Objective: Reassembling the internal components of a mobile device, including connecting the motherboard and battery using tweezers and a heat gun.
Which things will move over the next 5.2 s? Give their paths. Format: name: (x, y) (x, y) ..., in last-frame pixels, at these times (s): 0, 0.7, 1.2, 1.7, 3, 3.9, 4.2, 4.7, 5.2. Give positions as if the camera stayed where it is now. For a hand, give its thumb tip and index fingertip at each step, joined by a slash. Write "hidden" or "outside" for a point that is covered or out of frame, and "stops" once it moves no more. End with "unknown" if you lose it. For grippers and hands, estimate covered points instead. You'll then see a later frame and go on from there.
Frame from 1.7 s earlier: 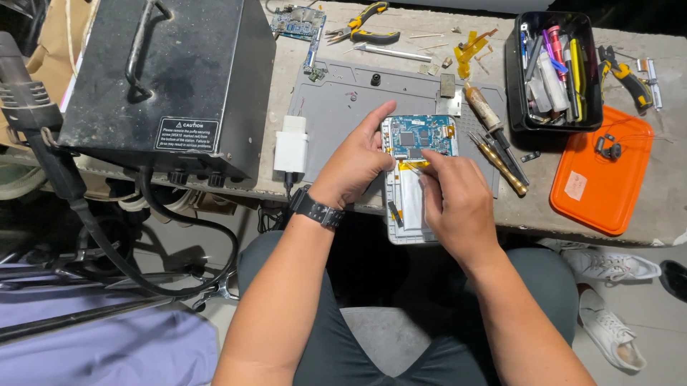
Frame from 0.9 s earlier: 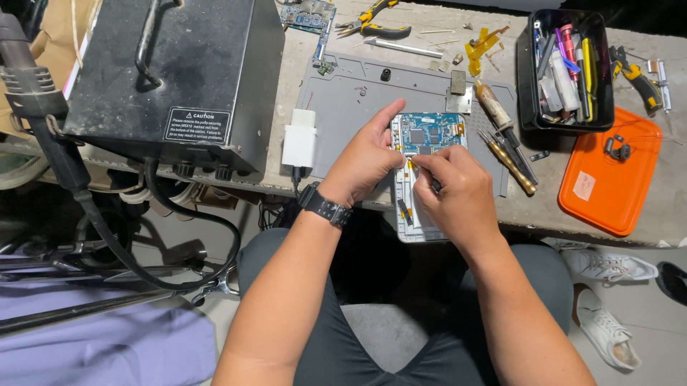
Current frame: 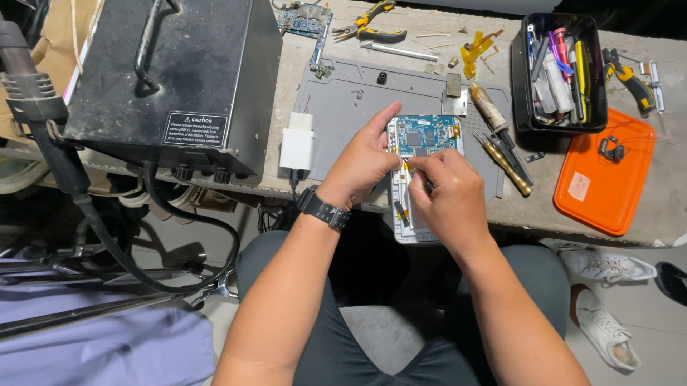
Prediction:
silver tweezers: (427, 184) (435, 181) hidden hidden (434, 164) (429, 166) (428, 169) (450, 174) (467, 172)
left hand: (397, 165)/(396, 99) (401, 170)/(401, 103) (399, 166)/(400, 106) (398, 168)/(408, 103) (401, 171)/(417, 107) (398, 173)/(412, 111) (396, 172)/(411, 110) (392, 168)/(403, 114) (418, 171)/(417, 98)
right hand: (422, 173)/(411, 164) (432, 171)/(420, 162) (440, 166)/(425, 157) (445, 169)/(433, 160) (441, 169)/(439, 161) (438, 171)/(437, 161) (437, 174)/(438, 163) (437, 181)/(431, 170) (446, 175)/(443, 167)

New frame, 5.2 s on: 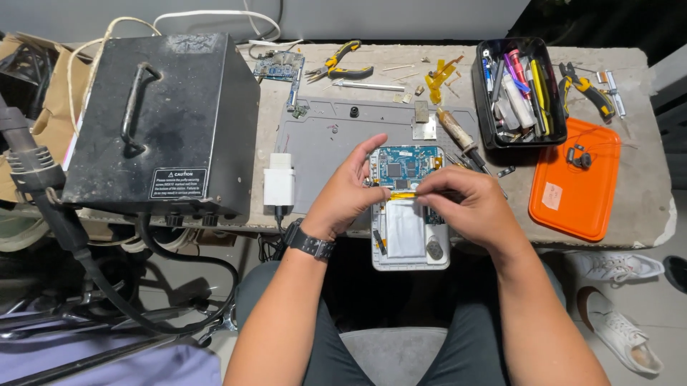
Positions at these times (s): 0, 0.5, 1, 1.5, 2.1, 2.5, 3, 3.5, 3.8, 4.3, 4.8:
opened tablet with blue circuit board: (409, 207) (411, 207) (410, 211) (409, 215) (387, 201) (387, 205) (386, 208) (388, 208) (385, 206) (375, 198) (375, 201)
silver tweezers: (440, 193) (447, 178) (473, 162) (475, 177) (459, 190) (459, 190) (454, 190) (451, 191) (451, 185) (453, 181) (440, 175)
left hand: (394, 196)/(386, 129) (396, 200)/(392, 130) (396, 199)/(395, 129) (405, 196)/(403, 136) (386, 171)/(393, 154) (391, 175)/(394, 160) (395, 178)/(401, 164) (394, 188)/(399, 162) (395, 258)/(406, 171) (398, 234)/(383, 150) (410, 220)/(365, 158)
right hand: (422, 198)/(417, 191) (444, 178)/(440, 164) (477, 165)/(477, 147) (460, 184)/(454, 183) (444, 198)/(437, 192) (446, 198)/(445, 189) (440, 199)/(441, 188) (440, 199)/(441, 184) (442, 193)/(441, 178) (444, 183)/(441, 172) (427, 181)/(428, 159)

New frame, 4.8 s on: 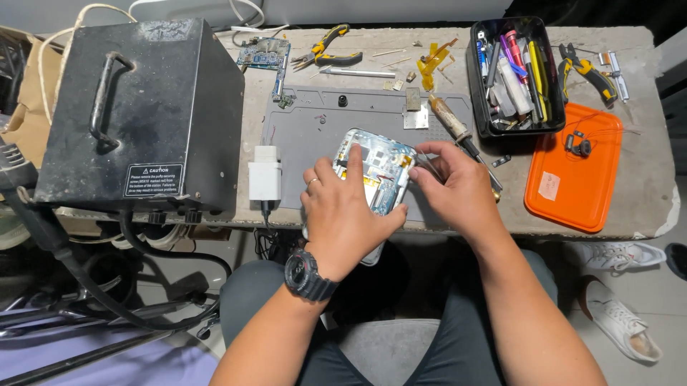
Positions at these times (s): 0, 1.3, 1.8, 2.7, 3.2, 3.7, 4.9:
flux syringe with metal plunger: (457, 129) (462, 134) (459, 136) (430, 156) (433, 142) (453, 138) (444, 141)
left hand: (399, 214)/(351, 150) (353, 159)/(377, 131) (359, 147)/(362, 126) (398, 171)/(399, 153) (411, 190)/(394, 170) (365, 157)/(361, 154) (355, 160)/(353, 158)
right hand: (417, 173)/(418, 150) (478, 158)/(478, 147) (473, 155)/(473, 141) (492, 138)/(482, 130) (492, 87)/(435, 101) (516, 84)/(483, 110) (506, 93)/(474, 118)

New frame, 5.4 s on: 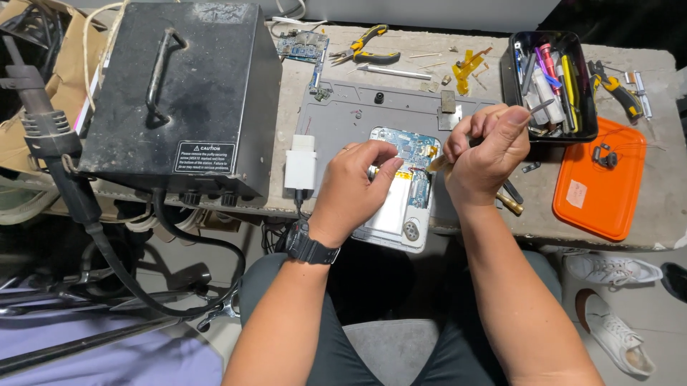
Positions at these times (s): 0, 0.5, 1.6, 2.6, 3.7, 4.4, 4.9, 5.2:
flux syringe with metal plunger: (470, 145) (457, 149) (490, 133) (471, 157) (458, 139) (512, 139) (509, 149) (490, 146)
left hand: (397, 160)/(397, 156) (394, 160)/(396, 156) (397, 164)/(394, 160) (438, 142)/(443, 140) (439, 143)/(429, 133) (415, 131)/(420, 147) (423, 132)/(417, 124) (421, 131)/(419, 124)
right hand: (526, 112)/(483, 133) (509, 119)/(467, 143) (539, 98)/(512, 105) (435, 169)/(438, 155) (445, 154)/(446, 129) (497, 154)/(506, 148) (497, 175)/(497, 171) (482, 173)/(480, 163)

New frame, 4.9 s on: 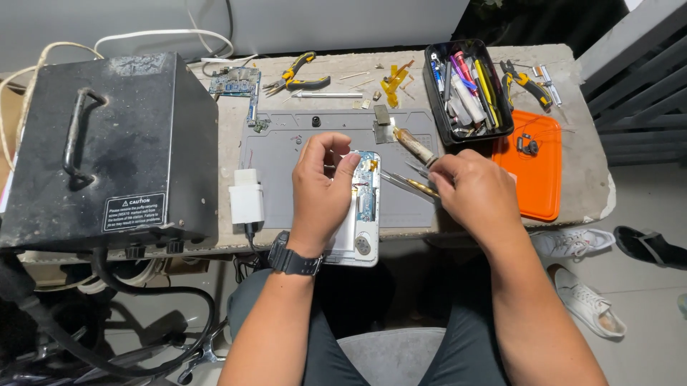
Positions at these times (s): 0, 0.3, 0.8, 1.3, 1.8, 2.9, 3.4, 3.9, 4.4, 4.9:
flux syringe with metal plunger: (427, 157) (410, 154) stops
hot air gun with black hose: (11, 273) (11, 273) (11, 273) (11, 273) (11, 273) (11, 273) (11, 273) outside outside outside
black tweezers: (420, 170) (419, 170) (434, 171) (348, 165) (330, 158) (324, 157) (341, 145) (348, 181) (320, 182) (271, 171)
silver tweezers: (406, 187) (406, 187) (406, 187) (406, 187) (407, 160) hidden (343, 228) stops
gold precision screwdriver: (420, 187) (420, 187) (420, 187) (421, 178) (423, 171) (458, 187) stops
left hand: (352, 151)/(346, 144) (351, 150)/(349, 144) (353, 158)/(352, 153) (347, 176)/(353, 174) (322, 170)/(328, 174) (321, 167)/(320, 165) (339, 172)/(339, 151) (364, 175)/(360, 168) (337, 177)/(333, 170) (311, 162)/(308, 151)
right hand: (434, 178)/(434, 174) (423, 177)/(420, 168) (426, 150)/(432, 153) (380, 159)/(384, 152) (419, 172)/(423, 170) (378, 178)/(381, 180) (255, 224)/(239, 221) (41, 301)/(30, 295) (57, 302)/(61, 300) outside

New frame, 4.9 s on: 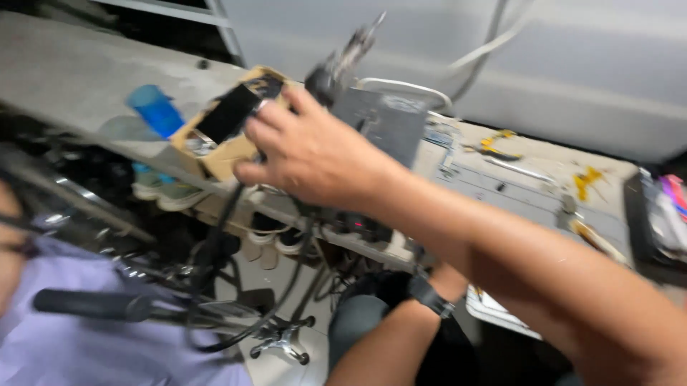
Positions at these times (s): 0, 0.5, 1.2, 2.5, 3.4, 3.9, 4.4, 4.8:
hot air gun with black hose: (311, 99) (628, 87) outside (672, 272) (665, 273) (668, 270) (665, 266) (664, 267)
black tweezers: (477, 211) (436, 188) (514, 233) (520, 247) stops
left hand: (507, 218)/(506, 209) (433, 181)/(437, 191) (521, 243)/(528, 233) (524, 257)/(525, 257) stops
right hand: (261, 161)/(249, 163) (680, 74)/outside outside outside outside outside outside outside

